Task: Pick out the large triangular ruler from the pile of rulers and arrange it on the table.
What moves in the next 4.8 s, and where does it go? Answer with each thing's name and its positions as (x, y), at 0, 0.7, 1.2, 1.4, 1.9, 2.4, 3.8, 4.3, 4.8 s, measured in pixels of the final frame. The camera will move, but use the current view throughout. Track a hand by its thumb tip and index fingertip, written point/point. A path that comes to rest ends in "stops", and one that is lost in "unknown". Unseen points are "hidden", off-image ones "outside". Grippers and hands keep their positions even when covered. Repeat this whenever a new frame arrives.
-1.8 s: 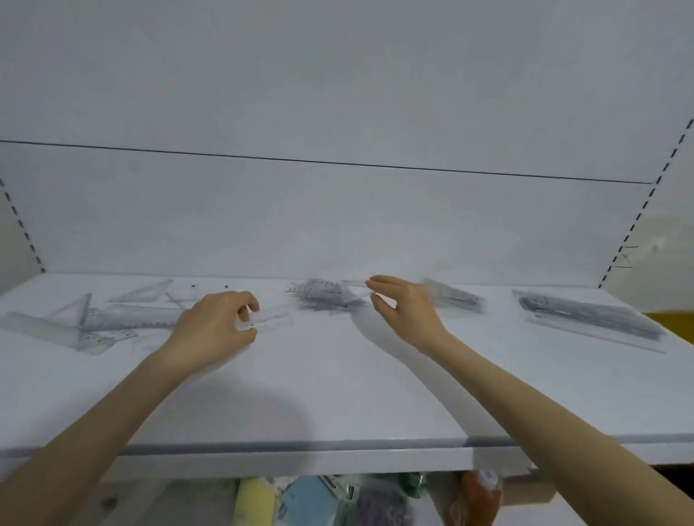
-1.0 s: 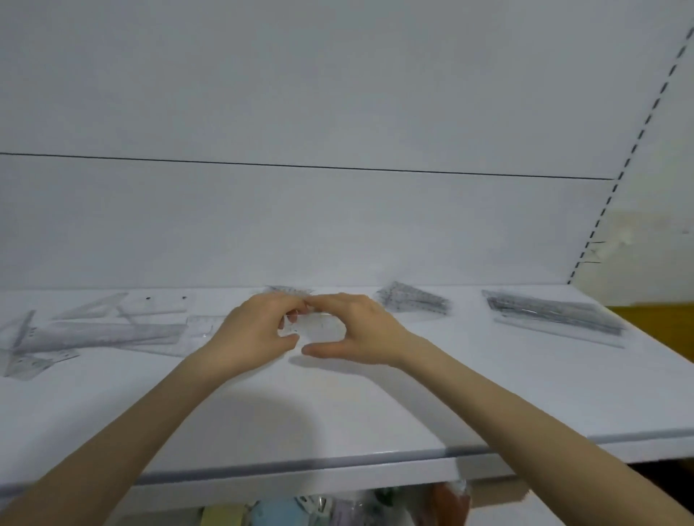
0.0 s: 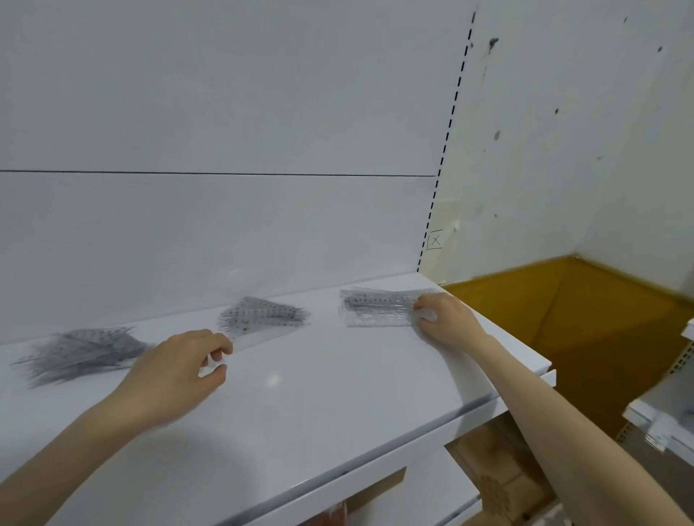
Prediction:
clear straight ruler: outside outside outside outside outside outside outside (212, 387) (400, 308)
clear straight ruler in a sleeve: hidden hidden hidden hidden outside outside outside (46, 496) (326, 368)
left hand: (224, 361)/(233, 355) outside outside outside outside outside outside (114, 397)/(125, 412) (331, 339)/(335, 343)
right hand: (418, 312)/(415, 316) (174, 347)/(163, 334) outside outside outside outside outside (235, 413)/(246, 384) (425, 316)/(425, 299)

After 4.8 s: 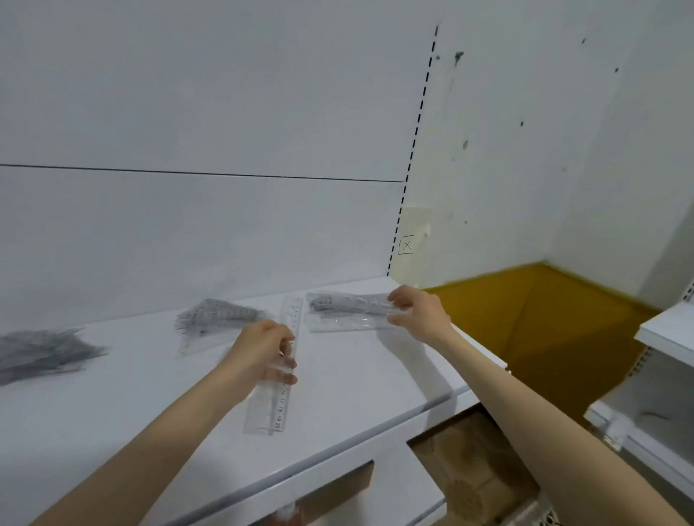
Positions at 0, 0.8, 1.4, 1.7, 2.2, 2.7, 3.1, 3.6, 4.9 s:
clear straight ruler in a sleeve: (282, 369) (336, 306) (358, 308) (349, 307) hidden hidden hidden hidden hidden
left hand: (289, 340)/(292, 343) (334, 317)/(333, 315) (145, 363)/(152, 350) (148, 362)/(155, 351) outside unknown
right hand: (388, 318)/(389, 301) (342, 342)/(340, 303) (389, 318)/(380, 302) (375, 316)/(365, 304) (130, 375)/(123, 341) outside outside outside outside

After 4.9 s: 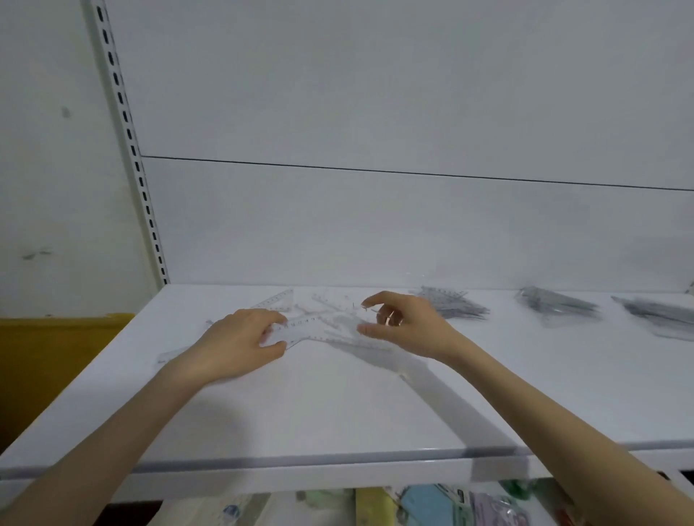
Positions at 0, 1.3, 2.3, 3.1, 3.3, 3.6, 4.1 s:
clear straight ruler: (260, 336) (649, 340) outside outside hidden hidden hidden
clear straight ruler: (352, 323) (692, 325) hidden hidden hidden hidden hidden
left hand: (287, 339)/(290, 321) (659, 352)/(672, 334) outside/(687, 336) (639, 361)/(610, 351) (627, 370)/(596, 370) (550, 382)/(507, 365) (274, 404)/(273, 396)
right hand: (361, 325)/(360, 308) outside outside outside outside (601, 349)/(587, 344) (395, 352)/(376, 355)

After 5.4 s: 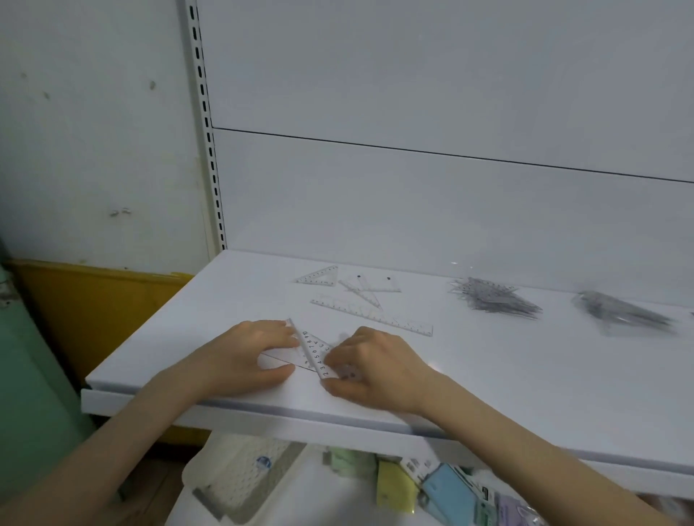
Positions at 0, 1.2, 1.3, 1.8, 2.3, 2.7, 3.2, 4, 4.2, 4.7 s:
large triangular ruler with black numbers: (322, 354) (478, 354) (505, 358) (652, 377) (660, 309) (643, 314) (644, 314) (644, 314) (644, 314) hidden
small clear triangular ruler: (291, 349) (390, 325) (419, 328) (537, 357) (592, 322) (585, 321) (565, 329) (503, 293) hidden hidden
left hand: (301, 368)/(307, 334) (390, 328)/(403, 328) (413, 336)/(431, 333) (543, 359)/(542, 367) (611, 325)/(609, 332) (605, 331)/(616, 332) (613, 328)/(594, 332) (451, 322)/(473, 315) (429, 324)/(453, 319) (277, 311)/(289, 306)
right hand: (325, 377)/(347, 374) (526, 359)/(511, 344) (554, 365)/(539, 350) outside/(686, 370) (691, 314)/(665, 305) (641, 325)/(635, 323) (588, 338)/(563, 305) (519, 284)/(509, 280) (518, 284)/(498, 277) (376, 302)/(370, 276)

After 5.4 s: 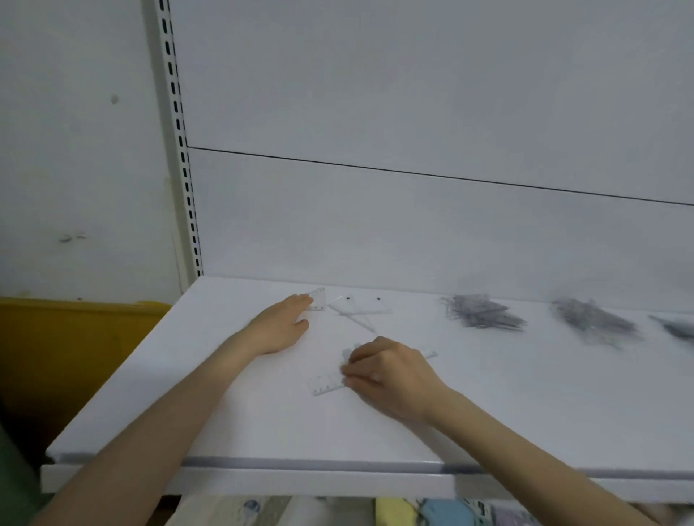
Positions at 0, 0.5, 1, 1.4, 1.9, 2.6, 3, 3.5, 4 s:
clear straight ruler: (371, 372) (380, 426) (388, 410) (408, 374) (453, 371) (549, 380) (661, 371) outside outside
small narrow triangular ruler: (311, 300) (316, 357) (328, 410) (335, 411) (371, 358) (462, 368) (512, 325) (634, 347) (606, 340)
left hand: (305, 318)/(310, 295) (314, 374)/(311, 362) (338, 473)/(329, 420) (354, 415)/(351, 412) (362, 367)/(373, 357) (465, 388)/(476, 356) (544, 347)/(526, 312) (681, 368)/(651, 323) (627, 355)/(628, 315)
right hand: (343, 374)/(340, 373) (340, 504)/(351, 443) (386, 414)/(387, 422) (428, 381)/(423, 383) (481, 417)/(456, 404) (590, 441)/(591, 401) outside outside outside

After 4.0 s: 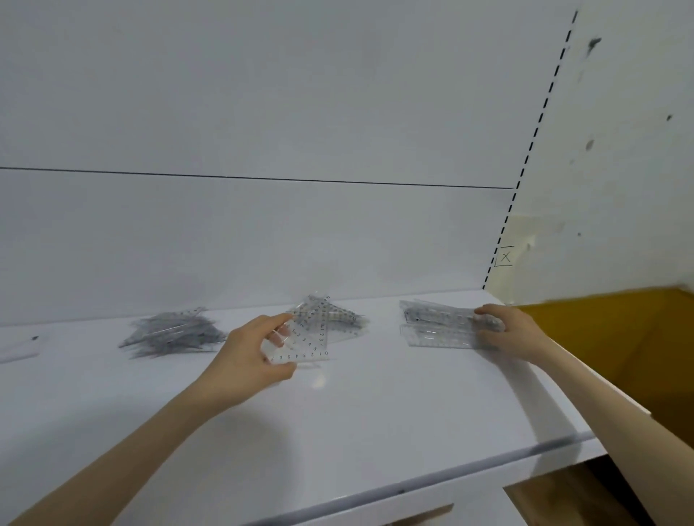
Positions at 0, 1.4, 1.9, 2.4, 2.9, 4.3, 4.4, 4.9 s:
small narrow triangular ruler: (303, 344) (183, 328) hidden hidden hidden hidden hidden hidden
large clear triangular ruler: outside outside outside outside outside outside (24, 440) (305, 404)
thin clear triangular ruler: outside outside outside outside outside outside (14, 413) (234, 375)
left hand: (293, 363)/(297, 315) (4, 429)/(13, 404) outside outside outside outside outside (193, 383)/(204, 392)
right hand: (480, 333)/(476, 314) (192, 327)/(205, 318) (112, 348)/(120, 332) outside outside outside/(9, 448) (27, 483)/(53, 450) (321, 385)/(317, 387)

